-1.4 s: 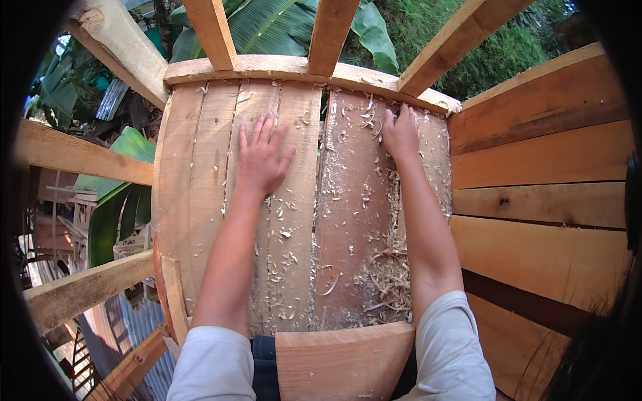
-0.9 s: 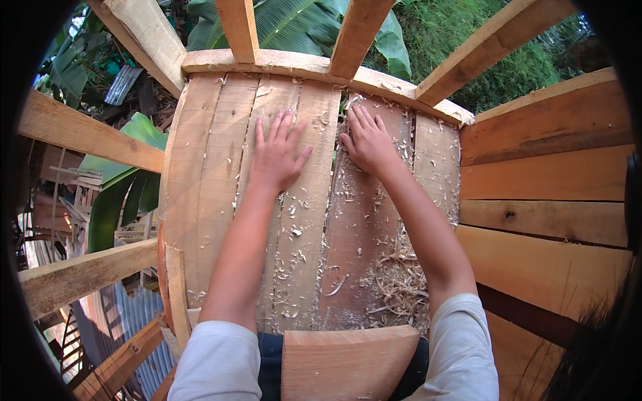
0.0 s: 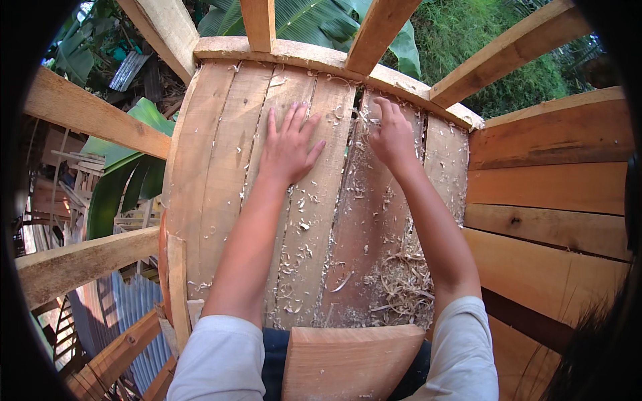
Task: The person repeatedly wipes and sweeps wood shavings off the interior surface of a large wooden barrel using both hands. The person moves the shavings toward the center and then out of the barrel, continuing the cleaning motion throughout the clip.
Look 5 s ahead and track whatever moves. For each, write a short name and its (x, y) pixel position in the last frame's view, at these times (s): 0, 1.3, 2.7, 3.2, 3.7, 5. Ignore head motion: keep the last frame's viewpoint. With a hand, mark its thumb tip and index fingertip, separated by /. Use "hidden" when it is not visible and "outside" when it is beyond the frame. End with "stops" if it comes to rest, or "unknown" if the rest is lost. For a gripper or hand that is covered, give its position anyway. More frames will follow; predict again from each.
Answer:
curly wood shavings: (402, 282) (402, 282) (422, 279) (422, 279) (416, 281) (398, 283)
left hand: (321, 139)/(317, 113) (353, 137)/(353, 114) (386, 190)/(395, 156) (372, 175)/(383, 145) (306, 177)/(299, 142) (323, 176)/(314, 146)
right hand: (377, 124)/(373, 100) (399, 156)/(409, 130) (422, 197)/(429, 180) (422, 196)/(427, 178) (431, 187)/(452, 179) (336, 103)/(338, 82)

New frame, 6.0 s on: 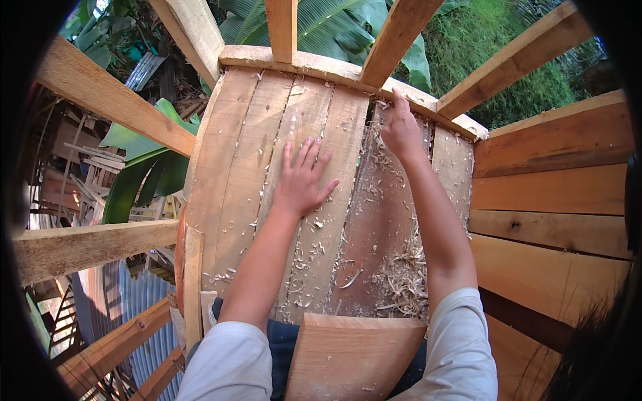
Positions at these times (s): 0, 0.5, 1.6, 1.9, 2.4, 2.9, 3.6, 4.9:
right hand: (392, 117)/(397, 87) (383, 118)/(386, 82) (381, 127)/(385, 109) (374, 130)/(380, 102) (372, 165)/(376, 137) (388, 144)/(405, 128) (351, 158)/(366, 125) (407, 246)/(426, 218)

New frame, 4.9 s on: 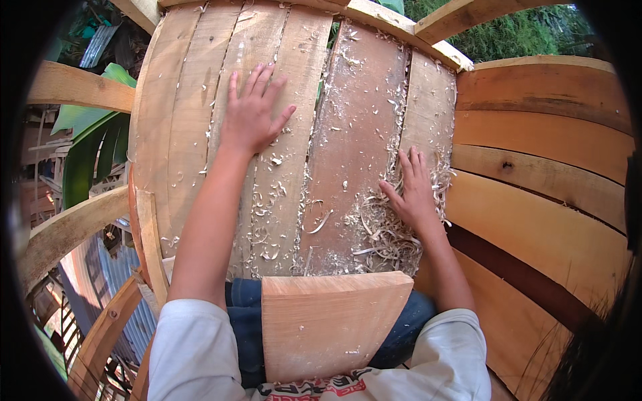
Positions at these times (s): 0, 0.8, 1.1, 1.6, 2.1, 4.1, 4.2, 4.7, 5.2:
curly wood shavings: (393, 226) (397, 210) (400, 208) (395, 202) (390, 218) (377, 219) (377, 219) (391, 231) (401, 229)
left hand: (290, 103)/(282, 75) (295, 104)/(284, 76) (298, 104)/(287, 75) (293, 102)/(283, 76) (273, 182)/(264, 135) (321, 39)/(318, 13) (322, 46)/(322, 25) (237, 158)/(232, 117) (295, 270)/(269, 256)
right hand: (383, 181)/(403, 149) (319, 221)/(318, 211) (276, 277)/(259, 270) (267, 218)/(249, 199) (343, 143)/(347, 112) (345, 49)/(360, 16) (339, 59)/(351, 23) (414, 170)/(422, 152) (417, 195)/(426, 173)

